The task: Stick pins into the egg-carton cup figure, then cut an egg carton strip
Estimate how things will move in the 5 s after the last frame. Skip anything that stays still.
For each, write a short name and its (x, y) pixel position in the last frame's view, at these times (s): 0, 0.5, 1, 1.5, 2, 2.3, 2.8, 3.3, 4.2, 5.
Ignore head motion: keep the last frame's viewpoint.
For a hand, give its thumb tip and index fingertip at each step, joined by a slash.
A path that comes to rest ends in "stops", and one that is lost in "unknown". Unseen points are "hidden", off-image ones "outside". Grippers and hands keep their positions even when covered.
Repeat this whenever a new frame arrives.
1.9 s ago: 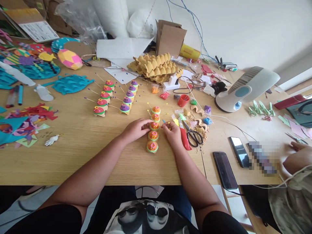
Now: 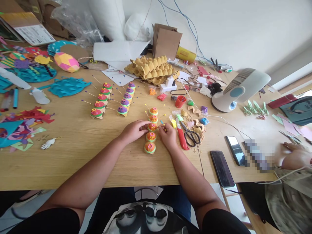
left hand: (147, 130)/(152, 124) (147, 130)/(152, 124) (147, 130)/(152, 124) (147, 130)/(152, 124) (147, 130)/(152, 124) (147, 130)/(152, 124) (147, 131)/(152, 123) (144, 127)/(145, 122) (153, 130)/(155, 128) unknown
right hand: (160, 127)/(158, 128) (159, 127)/(158, 129) (159, 127)/(158, 128) (158, 128)/(158, 129) (159, 127)/(159, 128) (159, 128)/(159, 126) (161, 128)/(162, 125) (185, 127)/(190, 126) (167, 134)/(165, 129) (167, 136)/(163, 133)

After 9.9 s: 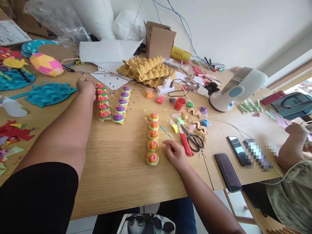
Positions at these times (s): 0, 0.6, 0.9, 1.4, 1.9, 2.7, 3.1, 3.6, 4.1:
bunch of purple-tipped pins: (83, 76) (87, 98) (90, 118) (89, 114) (90, 112) (91, 109) (97, 114) (101, 114) (105, 114)

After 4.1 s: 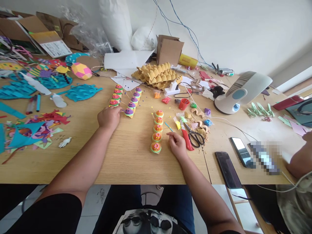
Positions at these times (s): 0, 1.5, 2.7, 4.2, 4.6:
bunch of purple-tipped pins: (120, 109) (155, 134) (158, 134) (160, 135) (153, 128)
left hand: (119, 112)/(121, 109) (155, 133)/(160, 130) (158, 136)/(159, 135) (157, 136)/(154, 140) (151, 128)/(152, 132)
right hand: (170, 137)/(166, 135) (157, 133)/(155, 140) (159, 135)/(160, 135) (162, 134)/(164, 139) (193, 119)/(190, 122)

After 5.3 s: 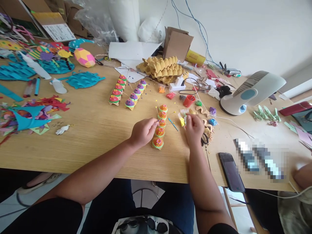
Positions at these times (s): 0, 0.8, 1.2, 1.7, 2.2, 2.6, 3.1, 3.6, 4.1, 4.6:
bunch of purple-tipped pins: (158, 122) (163, 127) (161, 125) (163, 127) (163, 129) (164, 127) (165, 126) (164, 128) (163, 125) (163, 124)
left hand: (157, 123)/(158, 125) (159, 130)/(160, 133) (158, 127)/(158, 129) (159, 127)/(158, 131) (161, 130)/(159, 135) (162, 129)/(160, 135) (161, 128)/(161, 131) (162, 128)/(160, 134) (160, 125)/(160, 133) (160, 126)/(162, 129)
right hand: (188, 116)/(185, 116) (165, 126)/(166, 130) (192, 116)/(190, 121) (181, 118)/(179, 118) (164, 128)/(165, 130) (194, 115)/(191, 118) (170, 125)/(169, 123) (165, 128)/(166, 130) (200, 114)/(197, 116) (182, 117)/(178, 120)

